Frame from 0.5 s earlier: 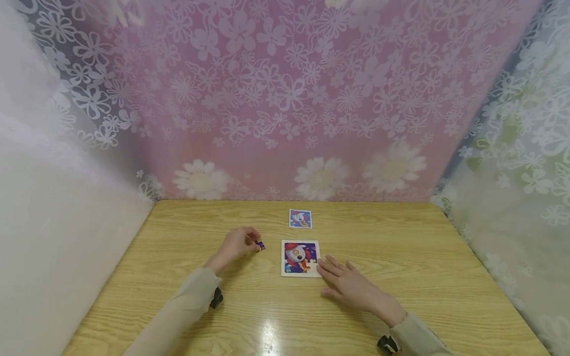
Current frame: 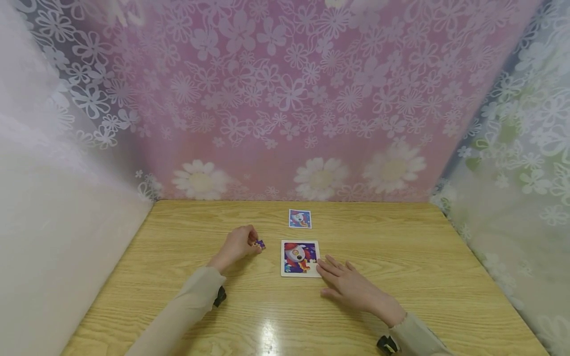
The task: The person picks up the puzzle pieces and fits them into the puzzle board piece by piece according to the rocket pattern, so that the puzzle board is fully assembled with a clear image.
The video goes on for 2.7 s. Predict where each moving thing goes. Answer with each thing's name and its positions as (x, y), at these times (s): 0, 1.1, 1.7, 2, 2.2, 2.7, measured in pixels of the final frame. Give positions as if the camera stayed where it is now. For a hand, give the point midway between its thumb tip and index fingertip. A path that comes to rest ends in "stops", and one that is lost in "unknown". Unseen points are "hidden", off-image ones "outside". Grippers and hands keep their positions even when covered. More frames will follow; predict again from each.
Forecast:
small purple jigsaw puzzle piece: (258, 244) (288, 243) (305, 256) (311, 264) (312, 268) hidden
left hand: (266, 245) (293, 235) (314, 247) (318, 255) (320, 259) unknown

